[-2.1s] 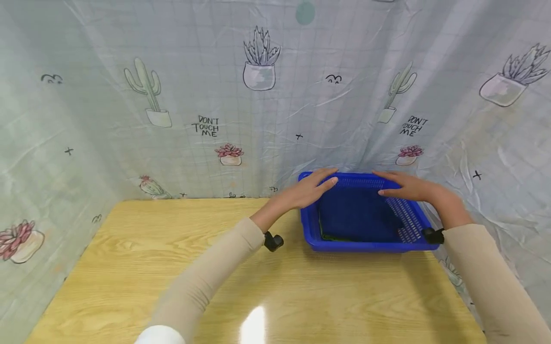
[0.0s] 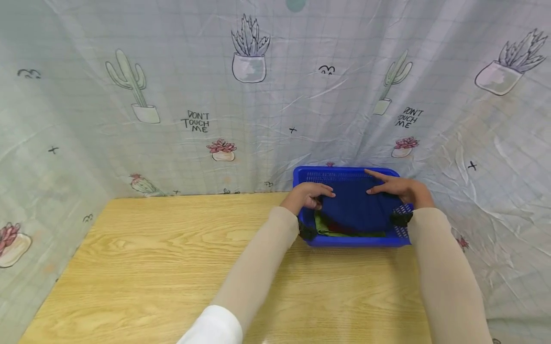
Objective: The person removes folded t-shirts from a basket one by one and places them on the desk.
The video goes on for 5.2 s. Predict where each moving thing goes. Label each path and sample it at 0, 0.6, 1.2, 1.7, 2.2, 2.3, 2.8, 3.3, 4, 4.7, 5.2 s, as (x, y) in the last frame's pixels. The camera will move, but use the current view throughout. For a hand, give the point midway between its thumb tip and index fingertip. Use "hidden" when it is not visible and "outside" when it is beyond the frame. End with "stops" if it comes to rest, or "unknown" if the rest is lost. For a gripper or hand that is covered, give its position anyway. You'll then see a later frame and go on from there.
navy blue folded t-shirt: (356, 204) (354, 206) (353, 205) (350, 192) (337, 184) (332, 184) (304, 186) (270, 192) (237, 203) (201, 214) (168, 213)
left hand: (333, 194) (332, 193) (333, 197) (329, 182) (313, 173) (310, 173) (283, 171) (250, 179) (217, 191) (182, 197) (145, 196)
right hand: (366, 181) (362, 186) (358, 181) (362, 171) (349, 163) (347, 163) (324, 167) (292, 178) (260, 191) (231, 198) (200, 194)

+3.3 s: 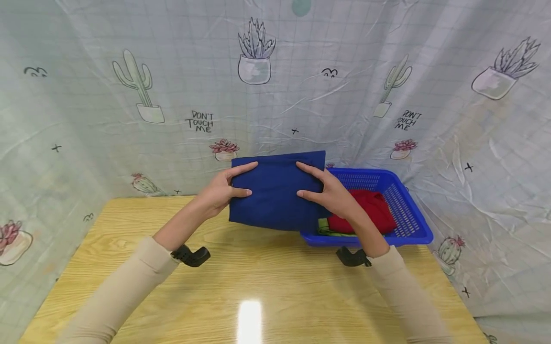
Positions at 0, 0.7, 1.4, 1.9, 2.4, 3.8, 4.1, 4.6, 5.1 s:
navy blue folded t-shirt: (277, 191) (244, 201) (211, 212) (182, 211) (180, 202) (181, 217) (181, 218) (187, 216) (183, 219)
left hand: (254, 178) (221, 191) (190, 196) (153, 195) (149, 191) (160, 210) (162, 210) (183, 207) (242, 207)
right hand: (295, 178) (264, 191) (237, 196) (206, 193) (198, 184) (199, 204) (212, 211) (241, 230) (284, 206)

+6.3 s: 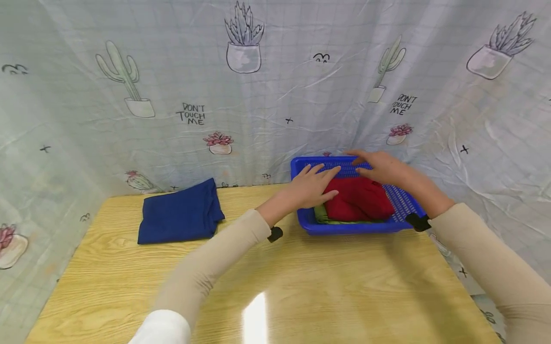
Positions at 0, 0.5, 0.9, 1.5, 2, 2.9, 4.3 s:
red folded t-shirt: (357, 199) (357, 199) (356, 199) (359, 196) (354, 198) (358, 191) (354, 188)
left hand: (338, 180) (340, 169) (339, 182) (338, 183) (328, 173) (335, 183) (335, 183)
right hand: (350, 162) (368, 161) (361, 184) (362, 179) (363, 186) (365, 169) (361, 176)

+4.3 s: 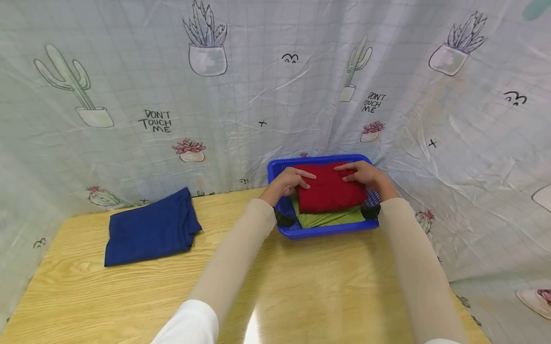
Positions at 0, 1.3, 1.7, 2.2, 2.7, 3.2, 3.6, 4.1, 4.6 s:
red folded t-shirt: (331, 188) (298, 182) (272, 190) (244, 203) (233, 209) (224, 221) (212, 236) (220, 244) (228, 221)
left hand: (312, 184) (274, 182) (250, 188) (224, 196) (213, 200) (205, 209) (193, 222) (202, 230) (213, 209)
right hand: (338, 175) (314, 162) (291, 168) (266, 181) (254, 191) (244, 203) (231, 218) (238, 227) (249, 206)

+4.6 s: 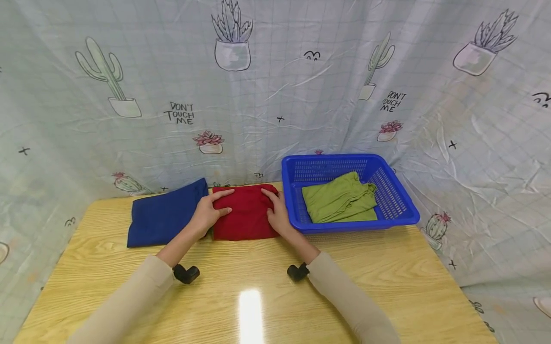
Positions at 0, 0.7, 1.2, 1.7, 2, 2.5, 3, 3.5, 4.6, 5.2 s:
left hand: (230, 200) (226, 199) (227, 199) (225, 199) (217, 196) (225, 191) (249, 189) (265, 186) (318, 165) (327, 162)
right hand: (264, 200) (262, 196) (262, 196) (260, 195) (252, 200) (250, 200) (285, 187) (323, 181) (359, 151) (364, 156)

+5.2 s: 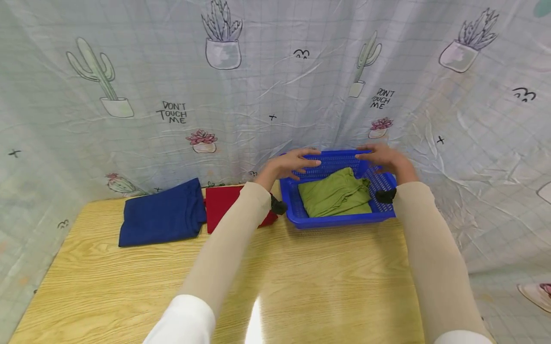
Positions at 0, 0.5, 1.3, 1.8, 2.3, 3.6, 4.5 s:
green folded t-shirt: (336, 195) (336, 195) (337, 195) (336, 194) (331, 187) (337, 174) (329, 173)
left hand: (319, 158) (317, 176) (319, 187) (317, 185) (316, 177) (315, 165) (304, 159)
right hand: (355, 153) (350, 175) (344, 184) (342, 180) (339, 174) (350, 158) (344, 155)

